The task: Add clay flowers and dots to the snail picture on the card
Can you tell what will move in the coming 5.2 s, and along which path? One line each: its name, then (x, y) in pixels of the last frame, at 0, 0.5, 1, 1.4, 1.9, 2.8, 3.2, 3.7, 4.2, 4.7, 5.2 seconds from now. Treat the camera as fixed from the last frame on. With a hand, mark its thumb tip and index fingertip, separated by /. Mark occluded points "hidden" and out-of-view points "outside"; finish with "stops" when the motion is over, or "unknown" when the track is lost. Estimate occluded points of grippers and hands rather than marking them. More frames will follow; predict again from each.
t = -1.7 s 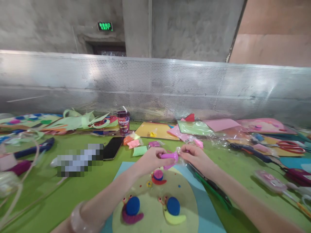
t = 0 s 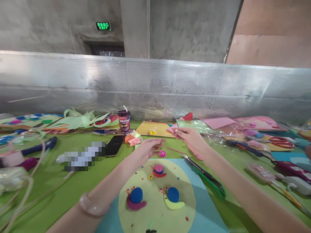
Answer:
left hand: (162, 141)/(164, 141) (156, 137)/(156, 139) (159, 142)/(159, 143) (161, 144)/(161, 143) (160, 143)/(159, 144) (160, 144)/(160, 143) (160, 143)/(160, 143) (160, 144)/(160, 143) (160, 144)/(160, 142) (160, 145)/(161, 143) (161, 147)/(162, 143)
right hand: (175, 131)/(173, 130) (168, 145)/(171, 149) (167, 150)/(167, 148) (172, 152)/(163, 149) (173, 152)/(164, 146) (168, 143)/(164, 141) (168, 145)/(167, 143) (174, 160)/(172, 162) (169, 151)/(168, 152) stops

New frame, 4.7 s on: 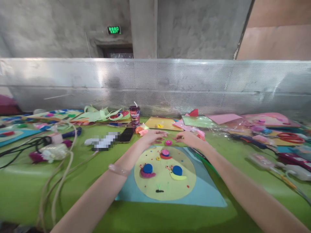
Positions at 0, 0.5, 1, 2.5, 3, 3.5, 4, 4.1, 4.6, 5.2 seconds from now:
right hand: (174, 140)/(175, 141) (174, 141)/(174, 140) (176, 143)/(173, 143) (177, 141)/(172, 141) (178, 145)/(171, 144) (173, 143)/(172, 141) (173, 145)/(173, 144) (174, 146)/(172, 144) (175, 141)/(169, 139) (168, 139)/(167, 136)

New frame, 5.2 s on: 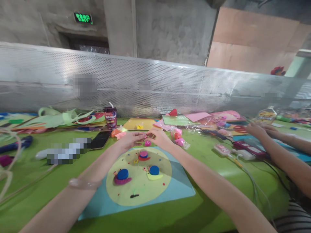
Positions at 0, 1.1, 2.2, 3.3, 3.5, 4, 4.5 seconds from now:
right hand: (145, 139)/(145, 136) (147, 135)/(146, 136) (146, 135)/(144, 134) (145, 134)/(143, 133) (146, 133)/(144, 133) (146, 134)/(143, 134) (148, 132)/(145, 132)

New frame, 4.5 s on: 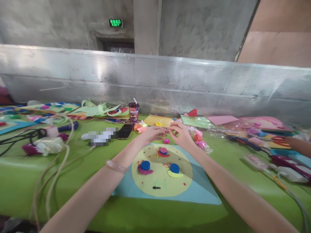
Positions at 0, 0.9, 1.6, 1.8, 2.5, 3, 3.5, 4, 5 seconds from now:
green and black utility knife: hidden hidden hidden hidden hidden hidden (207, 162) (204, 156) (203, 158)
right hand: (170, 131)/(167, 131) (169, 132)/(168, 133) (168, 132)/(168, 132) (169, 131)/(167, 132) (170, 130)/(169, 131) (170, 134)/(171, 135) (188, 150)/(189, 149) (191, 146)/(193, 146) (182, 146)/(184, 145)

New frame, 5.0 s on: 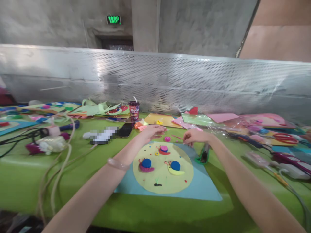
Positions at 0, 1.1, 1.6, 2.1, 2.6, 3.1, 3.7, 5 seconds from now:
thin pink sculpting stick: (177, 137) (178, 138) (177, 138) (176, 137) (176, 137) (175, 133) (170, 131) (168, 129)
right hand: (183, 144)/(184, 144) (180, 140)/(181, 141) (180, 140)/(178, 139) (184, 140)/(178, 139) (188, 139)/(178, 139) (177, 134)/(173, 131) (168, 132)/(166, 131) (169, 130)/(167, 131)

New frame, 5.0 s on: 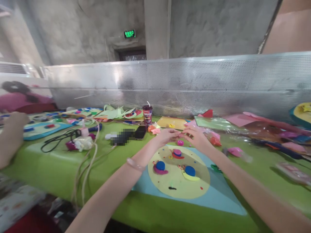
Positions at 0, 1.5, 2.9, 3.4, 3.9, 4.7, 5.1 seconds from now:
thin pink sculpting stick: (182, 133) (183, 133) (186, 131) (194, 143) (194, 143) (193, 140) (192, 141)
right hand: (182, 134)/(181, 135) (184, 134)/(182, 135) (189, 130)/(185, 130) (196, 135)/(196, 137) (198, 143)/(200, 144) (199, 142)/(199, 141) (198, 143)/(198, 142)

